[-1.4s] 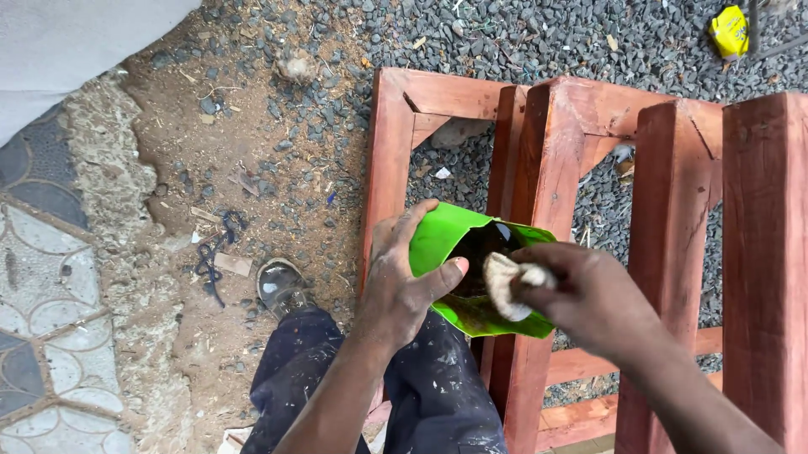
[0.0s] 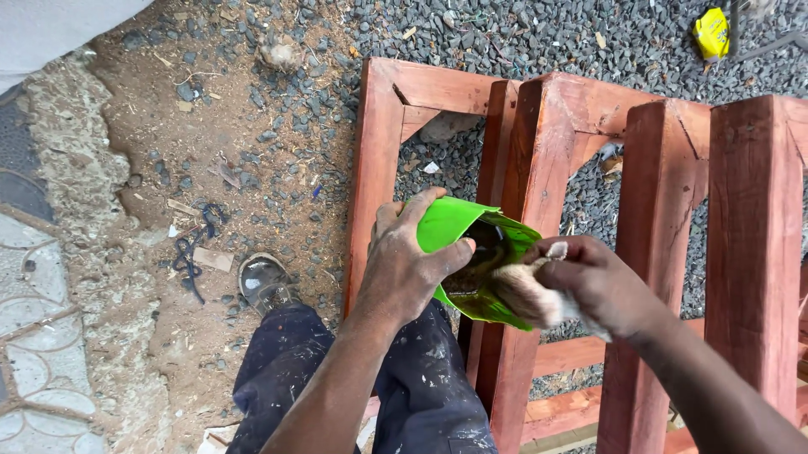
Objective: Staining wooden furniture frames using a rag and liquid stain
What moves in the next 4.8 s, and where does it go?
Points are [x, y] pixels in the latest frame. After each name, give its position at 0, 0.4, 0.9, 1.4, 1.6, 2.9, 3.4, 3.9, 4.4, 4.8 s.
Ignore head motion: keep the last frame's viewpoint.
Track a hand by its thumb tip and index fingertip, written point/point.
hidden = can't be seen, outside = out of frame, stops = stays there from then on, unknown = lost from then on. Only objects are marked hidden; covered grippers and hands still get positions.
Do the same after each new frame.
green plastic container: [480, 262] [482, 265] [481, 258] [474, 251] [475, 254] [471, 192] [467, 178] [471, 174] [483, 185] [504, 208]
stained white rag: [533, 293] [492, 253] [523, 285] [546, 315] [526, 295] hidden hidden hidden hidden hidden
left hand: [474, 246]/[440, 193] [481, 249]/[452, 189] [484, 241]/[453, 186] [479, 228]/[443, 186] [476, 230]/[440, 183] [418, 218]/[394, 161] [417, 203]/[392, 148] [419, 199]/[394, 144] [433, 209]/[406, 153] [451, 227]/[426, 166]
right hand: [539, 282]/[516, 272] [509, 287]/[493, 251] [535, 282]/[512, 271] [540, 292]/[505, 287] [534, 289]/[508, 281] [626, 170]/[622, 166] [624, 132]/[637, 133] [658, 77]/[665, 82] [606, 411]/[605, 408] [615, 275]/[609, 281]

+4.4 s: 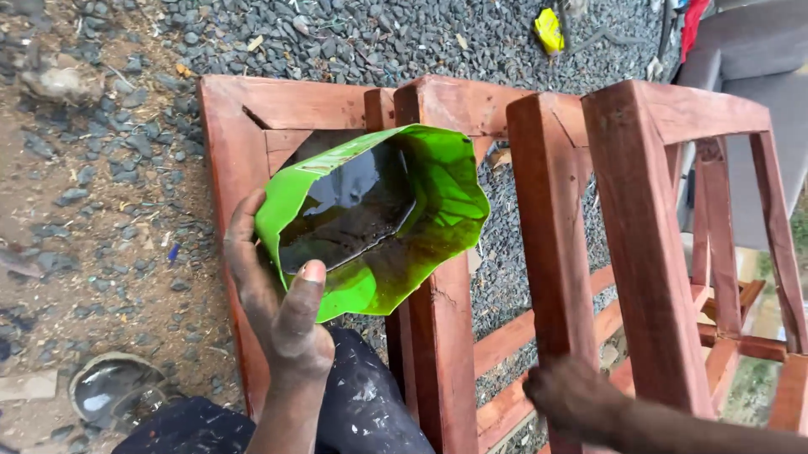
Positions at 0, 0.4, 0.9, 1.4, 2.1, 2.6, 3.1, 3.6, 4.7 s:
green plastic container: [372, 222] [405, 245] [488, 432] outside outside outside outside outside outside
left hand: [310, 272]/[259, 195] [342, 291]/[292, 209] outside/[343, 320] unknown
right hand: [552, 410]/[551, 408] [528, 270]/[525, 276] outside outside outside outside outside outside outside

